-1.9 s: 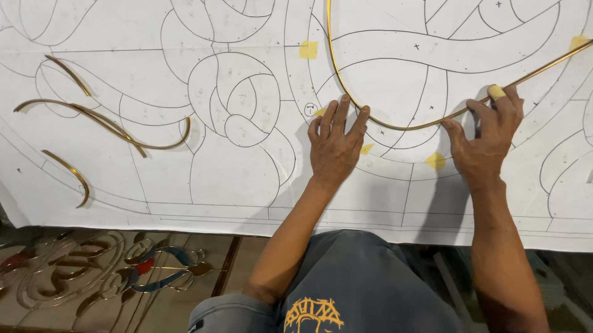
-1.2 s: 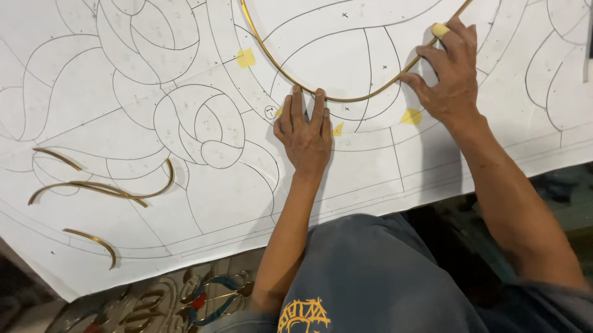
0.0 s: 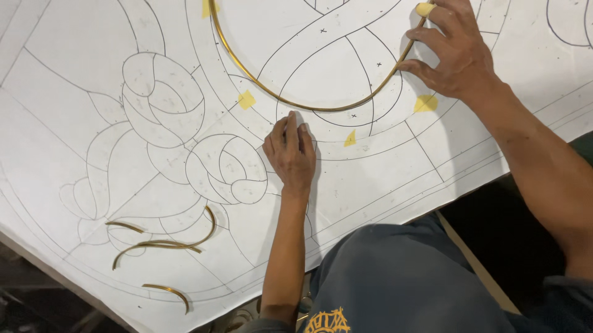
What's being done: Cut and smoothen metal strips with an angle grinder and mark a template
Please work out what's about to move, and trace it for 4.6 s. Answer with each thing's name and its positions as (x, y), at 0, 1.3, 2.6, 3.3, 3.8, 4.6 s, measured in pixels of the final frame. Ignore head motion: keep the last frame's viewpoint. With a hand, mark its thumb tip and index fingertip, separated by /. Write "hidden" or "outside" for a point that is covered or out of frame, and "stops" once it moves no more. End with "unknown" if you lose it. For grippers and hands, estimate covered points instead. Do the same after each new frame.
long U-shaped brass strip: (313, 109) (314, 113) (323, 113) stops
left hand: (298, 125)/(293, 114) (320, 135)/(305, 123) (325, 119)/(313, 108) (326, 112)/(320, 111) (324, 117)/(316, 107) (333, 134)/(321, 112)
right hand: (392, 64)/(411, 35) (390, 71)/(409, 38) (343, 112)/(357, 102) (337, 109)/(348, 111) (342, 112)/(356, 92) (403, 53)/(412, 32)

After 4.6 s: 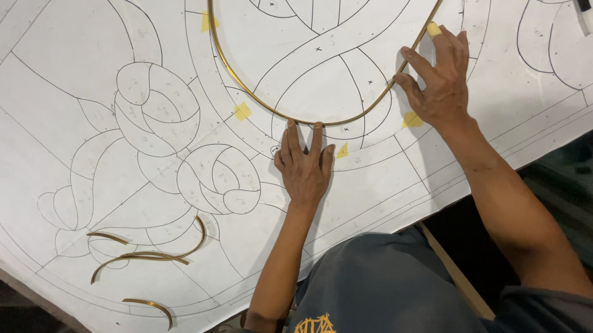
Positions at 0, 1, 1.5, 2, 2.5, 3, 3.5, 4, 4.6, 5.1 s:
long U-shaped brass strip: (324, 124) (331, 124) (327, 123) (314, 122) (310, 122) (301, 119) (303, 119) (312, 125) (324, 124) (332, 124)
left hand: (330, 145)/(318, 124) (325, 144)/(315, 125) (326, 144)/(315, 125) (264, 104)/(263, 93) (263, 106)/(263, 99) (286, 115)/(280, 108) (286, 115)/(280, 108) (334, 158)/(313, 128) (334, 151)/(318, 123) (335, 149)/(317, 123)
right hand: (395, 72)/(403, 53) (394, 71)/(403, 52) (394, 73)/(405, 51) (322, 127)/(330, 112) (323, 123)/(331, 123) (294, 118)/(299, 119) (297, 117)/(300, 119) (409, 82)/(427, 60) (398, 74)/(412, 41) (397, 77)/(407, 45)

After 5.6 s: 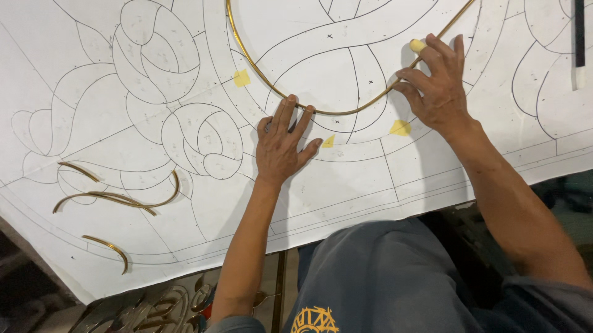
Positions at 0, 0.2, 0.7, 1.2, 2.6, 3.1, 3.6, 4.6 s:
long U-shaped brass strip: (326, 113) (327, 113) (327, 113) (328, 114) (341, 125) (347, 128) (330, 112) (331, 114)
left hand: (321, 137)/(311, 107) (320, 136)/(311, 107) (321, 136)/(311, 108) (321, 136)/(311, 107) (304, 119)/(322, 123) (311, 115)/(325, 125) (299, 123)/(307, 121) (315, 123)/(306, 107)
right hand: (392, 80)/(401, 76) (393, 79)/(403, 75) (394, 82)/(403, 77) (376, 103)/(384, 91) (447, 43)/(428, 37) (438, 29)/(420, 27) (427, 30)/(432, 30) (377, 89)/(386, 82)

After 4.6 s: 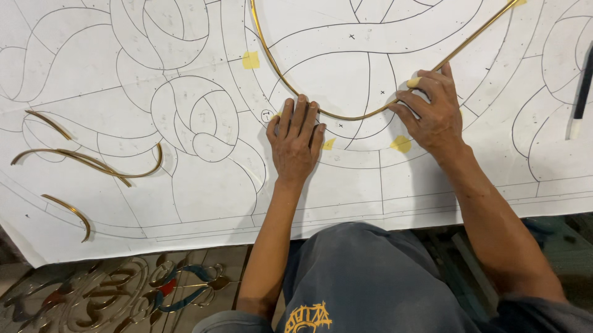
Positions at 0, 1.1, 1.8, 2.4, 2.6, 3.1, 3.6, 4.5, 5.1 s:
long U-shaped brass strip: (337, 117) (340, 118) (332, 115) stops
left hand: (320, 123)/(314, 105) (320, 123)/(313, 106) (318, 124)/(316, 106) (317, 124)/(317, 107) (317, 124)/(316, 107) (318, 123)/(316, 107) (319, 113)/(317, 109) (322, 110)/(315, 105) (318, 125)/(313, 102)
right hand: (388, 101)/(399, 96) (390, 98)/(398, 94) (390, 99)/(402, 94) (391, 97)/(402, 98) (388, 100)/(403, 97) (391, 100)/(401, 99) (370, 118)/(387, 98) (335, 114)/(342, 118) (393, 103)/(405, 87)

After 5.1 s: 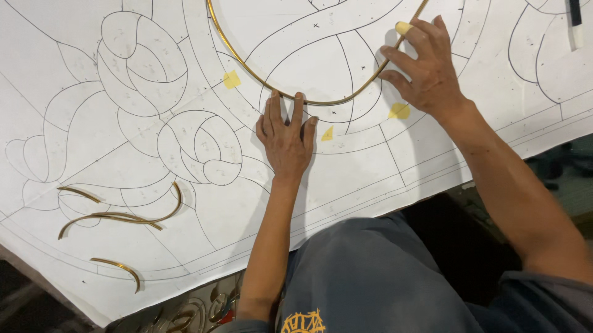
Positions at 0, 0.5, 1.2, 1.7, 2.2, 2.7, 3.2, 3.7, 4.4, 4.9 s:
long U-shaped brass strip: (319, 104) (320, 105) (326, 103) (328, 104) (331, 102) (336, 104) (320, 103) (319, 103) (325, 106) (329, 105)
left hand: (311, 116)/(299, 96) (310, 115)/(300, 97) (321, 107)/(314, 98) (316, 106)/(316, 100) (340, 102)/(332, 101) (339, 103)/(332, 102) (304, 108)/(294, 98) (307, 114)/(293, 94) (302, 115)/(288, 97) (304, 112)/(286, 95)
right hand: (377, 71)/(384, 51) (377, 74)/(386, 60) (377, 72)/(385, 55) (378, 74)/(385, 57) (359, 100)/(370, 73) (344, 98)/(356, 95) (363, 87)/(372, 69) (387, 62)/(394, 41) (383, 65)/(393, 47) (383, 65)/(387, 51)

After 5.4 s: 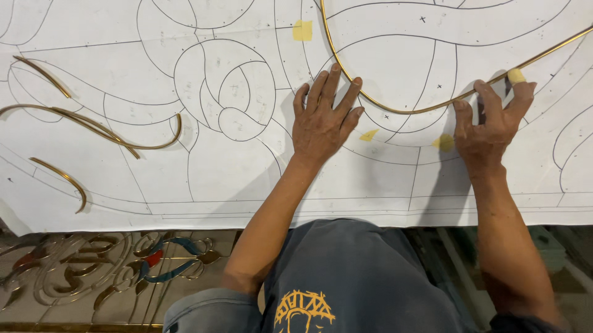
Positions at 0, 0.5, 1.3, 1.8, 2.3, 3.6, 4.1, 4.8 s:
long U-shaped brass strip: (387, 108) (383, 105) (383, 104) (384, 106) (383, 104) (384, 104) (390, 109) (403, 120)
left hand: (361, 106)/(358, 80) (364, 105)/(361, 82) (361, 105)/(361, 81) (364, 106)/(364, 82) (366, 105)/(364, 80) (363, 104)/(361, 81) (360, 109)/(354, 79) (366, 108)/(390, 113)
right hand: (464, 99)/(476, 85) (462, 96)/(481, 81) (464, 97)/(483, 79) (465, 100)/(481, 86) (461, 100)/(482, 87) (437, 115)/(446, 96) (407, 113)/(412, 115) (426, 121)/(440, 110)

